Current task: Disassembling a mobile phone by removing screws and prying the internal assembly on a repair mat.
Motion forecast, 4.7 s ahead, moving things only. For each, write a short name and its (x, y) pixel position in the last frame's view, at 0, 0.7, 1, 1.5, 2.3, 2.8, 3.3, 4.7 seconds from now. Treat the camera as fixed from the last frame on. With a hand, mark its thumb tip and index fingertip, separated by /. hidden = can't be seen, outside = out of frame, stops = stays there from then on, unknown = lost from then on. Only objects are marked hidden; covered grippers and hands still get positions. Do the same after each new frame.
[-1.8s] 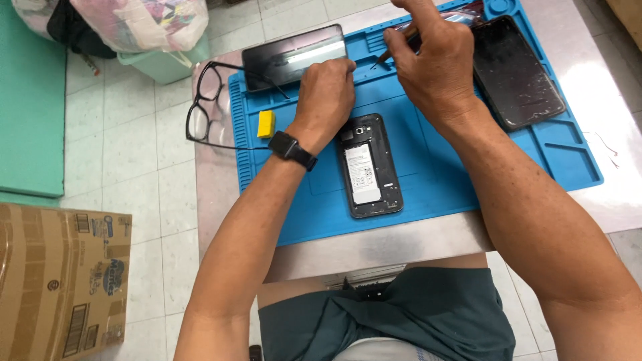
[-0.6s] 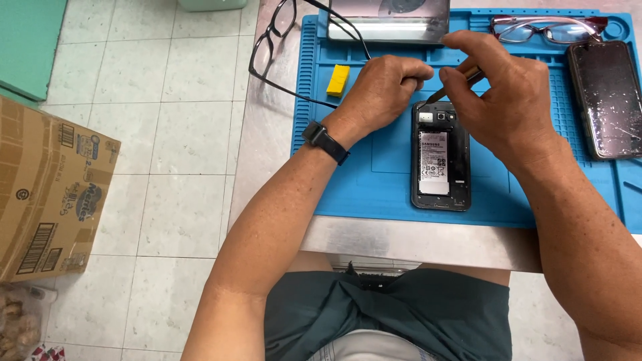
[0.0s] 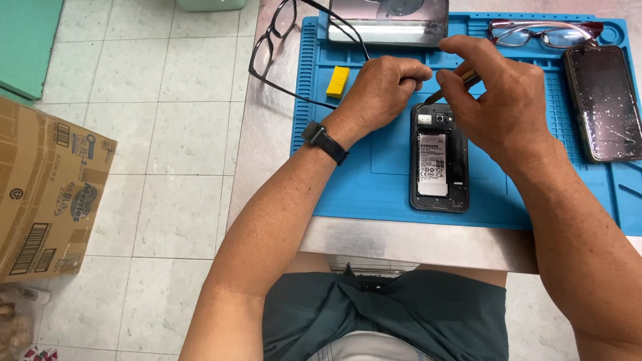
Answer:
small precision screwdriver: (453, 85) (452, 85) (435, 84) (429, 84) hidden hidden hidden (435, 75)
left hand: (417, 78)/(433, 72) (419, 78)/(434, 74) (415, 78)/(435, 81) (414, 77)/(432, 83) (412, 88)/(412, 103) (409, 90)/(429, 86) (411, 84)/(432, 81) (415, 75)/(433, 77)
right hand: (442, 71)/(444, 48) (443, 71)/(442, 48) (430, 76)/(420, 43) (431, 63)/(417, 28) (429, 69)/(413, 37) (430, 76)/(411, 42) (436, 71)/(428, 47) (429, 76)/(409, 38)

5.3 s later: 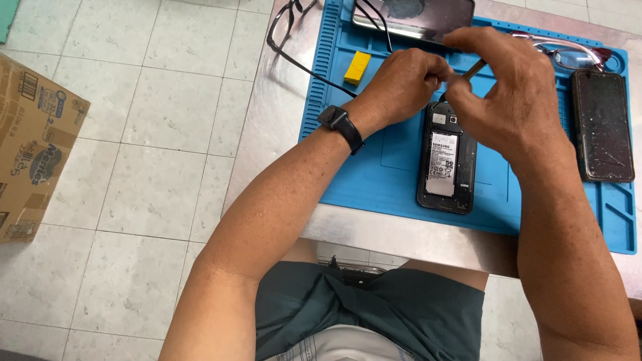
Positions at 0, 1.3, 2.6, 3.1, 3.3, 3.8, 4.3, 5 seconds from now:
small precision screwdriver: (468, 74) hidden (470, 84) (500, 67) (547, 40) (545, 45) (536, 52) (539, 67)
left hand: (437, 76)/(449, 83) (438, 82)/(451, 91) (437, 78)/(454, 90) (440, 77)/(454, 81) (442, 78)/(457, 73) (481, 66)/(486, 52) (471, 58)/(460, 65) (456, 87)/(464, 82)
right hand: (447, 73)/(450, 39) (465, 82)/(449, 43) (476, 68)/(462, 38) (538, 39)/(528, 5) (577, 14)/outside (573, 26)/outside (570, 26)/outside (590, 25)/outside

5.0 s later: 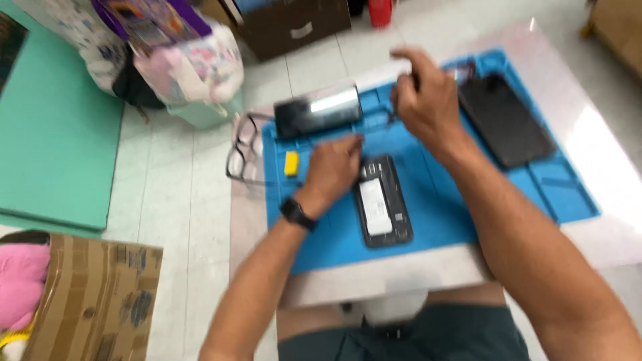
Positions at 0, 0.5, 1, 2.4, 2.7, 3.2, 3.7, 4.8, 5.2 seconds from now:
small precision screwdriver: (394, 113) hidden hidden (414, 160) (414, 156) (408, 154) hidden hidden hidden
left hand: (359, 145)/(366, 138) (353, 152)/(365, 145) (353, 157)/(365, 152) (341, 146)/(350, 139) (337, 146)/(350, 139) (343, 149)/(351, 143) (345, 154)/(354, 143) (351, 156)/(357, 148) (347, 157)/(358, 148)
right hand: (405, 77)/(390, 55) (378, 119)/(371, 108) (382, 114)/(377, 107) (377, 118)/(372, 120) (379, 110)/(374, 111) (386, 118)/(377, 112) (375, 120)/(367, 119) (381, 122)/(363, 102) (381, 124)/(366, 112)

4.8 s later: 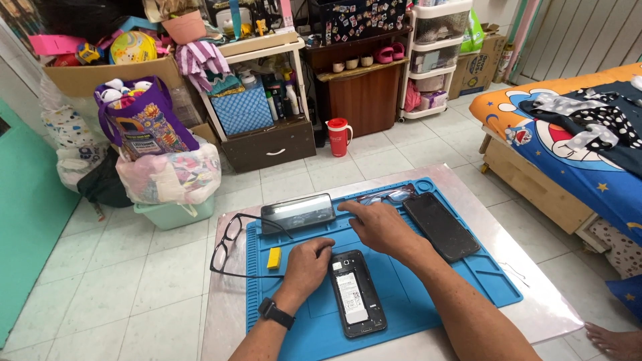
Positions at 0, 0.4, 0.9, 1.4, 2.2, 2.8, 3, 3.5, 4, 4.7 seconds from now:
right hand: (354, 220)/(340, 205) (355, 221)/(343, 212) (357, 224)/(355, 204) (355, 221)/(349, 203) (346, 221)/(345, 210) (346, 223)/(345, 213) (346, 224)/(345, 213) (350, 229)/(343, 224) (358, 223)/(340, 211) (350, 225)/(346, 219)

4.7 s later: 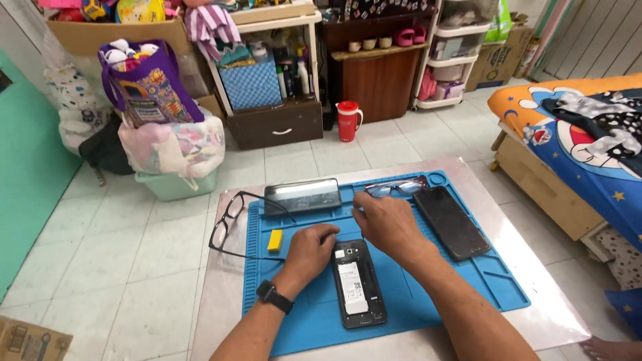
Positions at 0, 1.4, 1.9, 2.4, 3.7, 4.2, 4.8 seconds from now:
small precision screwdriver: hidden hidden hidden (366, 228) (370, 220) (366, 222) (365, 203)
right hand: (358, 212)/(355, 206) (359, 218)/(337, 203) (366, 223)/(346, 202) (364, 214)/(356, 202) (363, 208)/(358, 194) (362, 206)/(349, 198) (368, 185)/(359, 178)

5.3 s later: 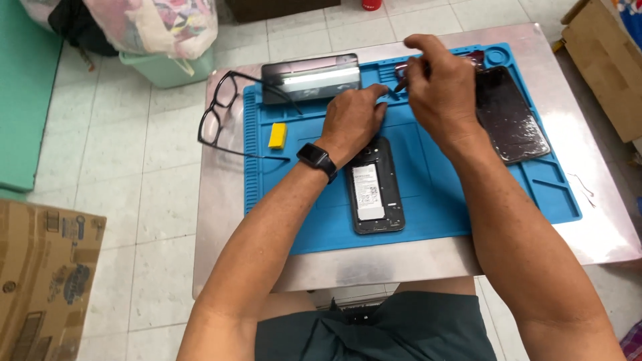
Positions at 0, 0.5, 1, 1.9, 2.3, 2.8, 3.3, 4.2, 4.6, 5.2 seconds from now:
small precision screwdriver: (404, 83) (402, 87) hidden hidden hidden hidden hidden (428, 127) (428, 174) (428, 174)
left hand: (383, 104)/(386, 88) (392, 95)/(393, 97) (391, 100)/(389, 113) (379, 118)/(375, 112) (373, 121)/(369, 116) (363, 132)/(359, 129) (343, 135)/(339, 151) (348, 138)/(333, 160) (349, 141)/(329, 161) (348, 145)/(330, 164)
right hand: (415, 57)/(404, 42) (410, 64)/(404, 45) (421, 58)/(410, 43) (441, 44)/(430, 30) (442, 42)/(432, 28) (435, 47)/(426, 27) (411, 58)/(398, 43) (414, 114)/(404, 86) (413, 136)/(393, 144) (413, 133)/(396, 137)

